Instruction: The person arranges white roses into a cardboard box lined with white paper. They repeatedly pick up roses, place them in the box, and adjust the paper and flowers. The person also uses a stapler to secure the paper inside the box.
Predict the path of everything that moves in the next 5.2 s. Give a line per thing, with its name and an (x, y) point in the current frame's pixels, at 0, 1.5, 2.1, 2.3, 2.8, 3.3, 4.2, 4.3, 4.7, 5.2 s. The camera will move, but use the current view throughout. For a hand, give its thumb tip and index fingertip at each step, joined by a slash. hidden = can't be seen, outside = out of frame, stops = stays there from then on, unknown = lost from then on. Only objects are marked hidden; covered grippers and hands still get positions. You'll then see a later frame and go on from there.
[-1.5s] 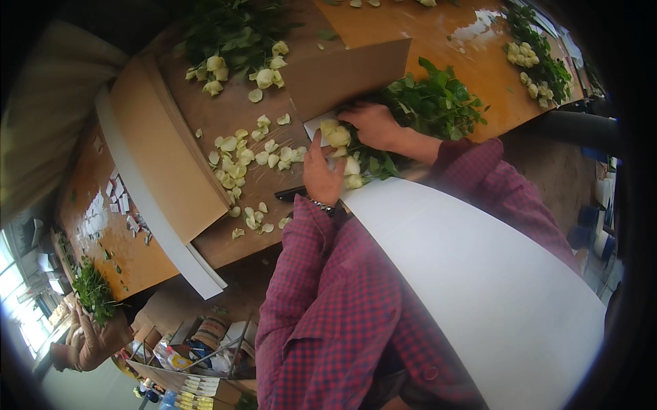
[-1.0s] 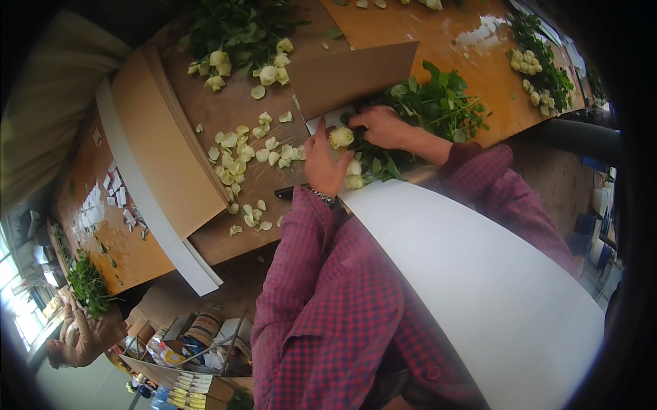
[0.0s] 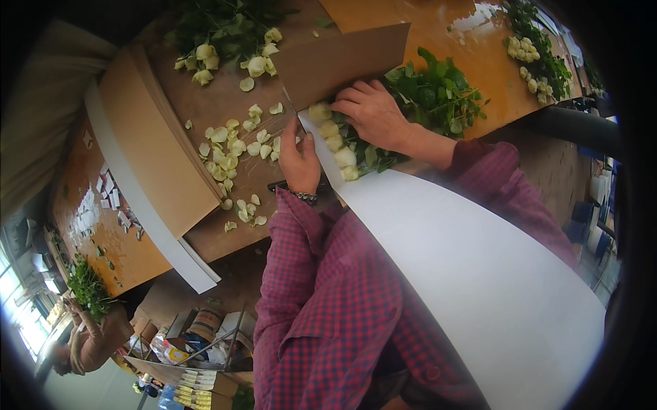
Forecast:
long white paper strip: (467, 266) (467, 266) (467, 266) (467, 266) (467, 266) (455, 105) (350, 64) (345, 65) (335, 77) (297, 129)
black stapler: (277, 188) (277, 188) (277, 188) (277, 188) (277, 188) (277, 188) (305, 185) (305, 186) (275, 172) (269, 119)
left hand: (308, 138)/(293, 118) (319, 148)/(301, 134) (327, 129)/(314, 110) (312, 131)/(303, 114) (322, 176)/(323, 155) (352, 172)/(353, 161) (318, 188)/(301, 170) (316, 198)/(299, 177) (293, 182)/(288, 176) (285, 143)/(268, 116)
right hand: (354, 117)/(336, 108) (359, 151)/(347, 141) (357, 149)/(345, 136) (357, 146)/(342, 125) (379, 136)/(352, 120) (403, 143)/(390, 138) (373, 160)/(333, 115) stops

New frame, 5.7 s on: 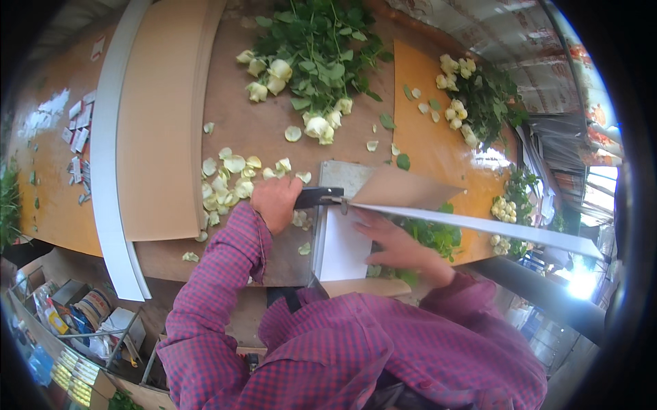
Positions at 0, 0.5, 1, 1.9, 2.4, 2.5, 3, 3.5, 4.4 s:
black stapler: (317, 197) (317, 200) (316, 200) (264, 212) (265, 226) stops
bunch of white roses: (331, 74) (331, 74) (330, 80) (549, 106) (517, 249) (489, 250) (406, 232) (405, 234) (399, 237)
left hand: (287, 199)/(293, 189) (288, 202)/(292, 197) (292, 214)/(297, 191) (259, 228)/(246, 212) (281, 239)/(272, 219) (302, 248)/(298, 231) (316, 258)/(315, 255) (330, 251)/(326, 243) (332, 267)/(340, 235)
right hand: (367, 263)/(353, 225) (397, 84)/(366, 65) (338, 82)/(331, 82) (566, 112)/(563, 92) (522, 254)/(523, 241) (498, 256)/(496, 247) (382, 258)/(383, 236) (385, 252)/(381, 245) (360, 254)/(361, 251)

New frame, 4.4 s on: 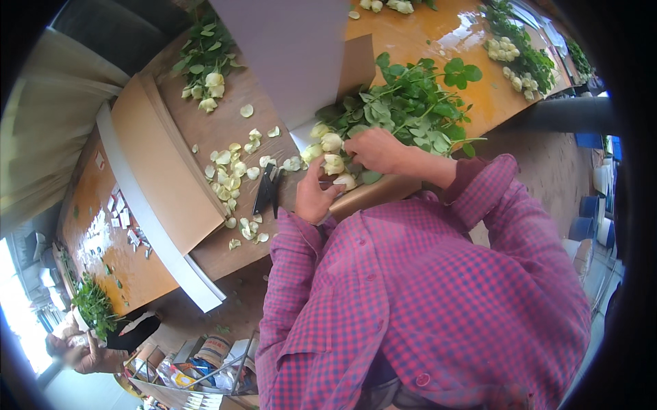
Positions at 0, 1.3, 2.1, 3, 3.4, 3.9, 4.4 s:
left hand: (342, 187)/(329, 156) (342, 192)/(337, 171) (343, 193)/(338, 172) (340, 176)/(343, 165) (312, 156)/(307, 149) (341, 171)/(340, 155) (342, 172)/(339, 159)
right hand: (357, 161)/(357, 158) (347, 149)/(343, 142) (365, 130)/(354, 131) (369, 146)/(361, 148) (370, 148)/(361, 149) (372, 140)/(360, 140) (369, 132)/(355, 129)

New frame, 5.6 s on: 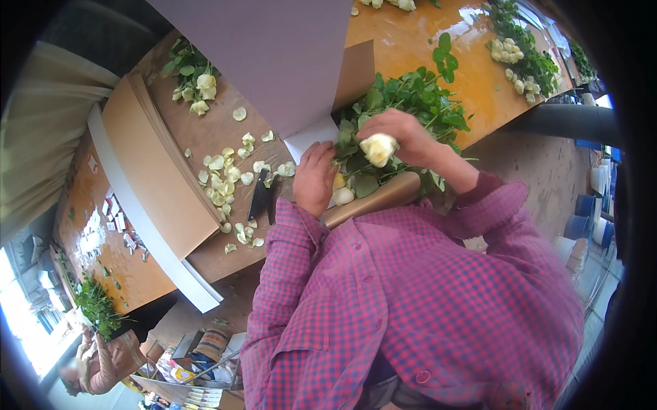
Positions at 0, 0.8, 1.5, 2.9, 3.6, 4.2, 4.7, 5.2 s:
bunch of white roses: (392, 125) (393, 129) (384, 137) (383, 127) (383, 124) (381, 127) (379, 133) (382, 134)
left hand: (333, 171)/(334, 150) (330, 169)/(330, 149) (329, 165)/(304, 133) (330, 165)/(296, 144) (330, 166)/(323, 147) (331, 166)/(322, 147) (324, 162)/(310, 145) (314, 152)/(303, 138)
right hand: (380, 145)/(363, 138) (362, 161)/(348, 159) (353, 133)/(327, 123) (338, 144)/(340, 141) (337, 132)/(340, 130) (336, 142)/(323, 132) (333, 147)/(314, 130) (329, 144)/(326, 139)

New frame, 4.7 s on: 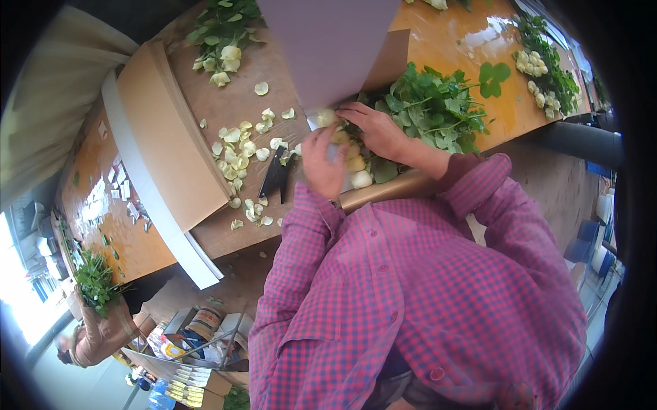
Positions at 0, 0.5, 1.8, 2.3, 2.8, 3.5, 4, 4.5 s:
long white paper strip: (328, 56) (328, 56) (328, 56) (328, 56) (328, 56) (328, 56) (328, 56) (377, 67)
left hand: (344, 145)/(332, 126) (335, 134)/(325, 119) (331, 152)/(327, 142) (359, 177)/(362, 164) (368, 176)/(372, 144) (370, 168)/(356, 126) (372, 168)/(358, 127) (326, 139)/(286, 95)
right hand: (355, 132)/(338, 112) (351, 128)/(348, 123) (370, 164)/(366, 158) (374, 166)/(367, 161) (383, 136)/(377, 115) (386, 148)/(378, 127) (399, 37)/(391, 18) (391, 69)/(373, 63)

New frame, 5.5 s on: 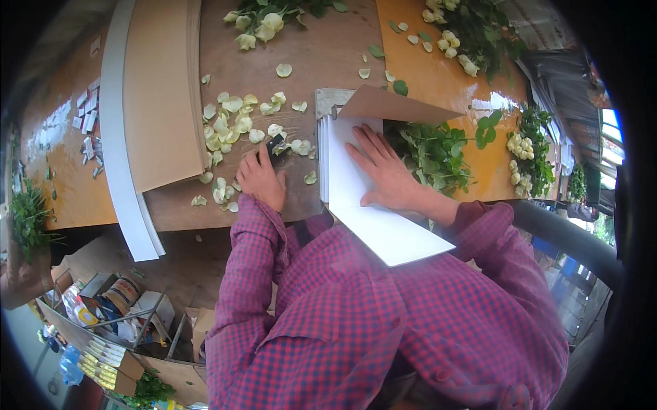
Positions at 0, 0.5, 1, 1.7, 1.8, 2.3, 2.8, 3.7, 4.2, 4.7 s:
black stapler: (270, 150) (269, 170) (306, 208) (317, 214) (316, 208) (291, 197) (276, 165) (286, 167) stops
bunch of white roses: (265, 15) (265, 15) (265, 15) (265, 15) (265, 15) outside (516, 40) (419, 154) stops
left hand: (282, 172)/(261, 146) (270, 182)/(280, 175) (290, 223)/(299, 192) (297, 231)/(300, 212) (302, 226)/(303, 197) (288, 219)/(275, 191) (277, 186)/(262, 158) (315, 185)/(308, 157) (334, 163)/(337, 142) (348, 196)/(366, 185)
right hand: (366, 200)/(350, 146) (364, 201)/(349, 148) (364, 200)/(349, 150) (337, 2)/outside (320, 3)/outside outside (537, 71)/(531, 26) (391, 188)/(385, 176) (384, 206)/(389, 203) (389, 199)/(390, 195)

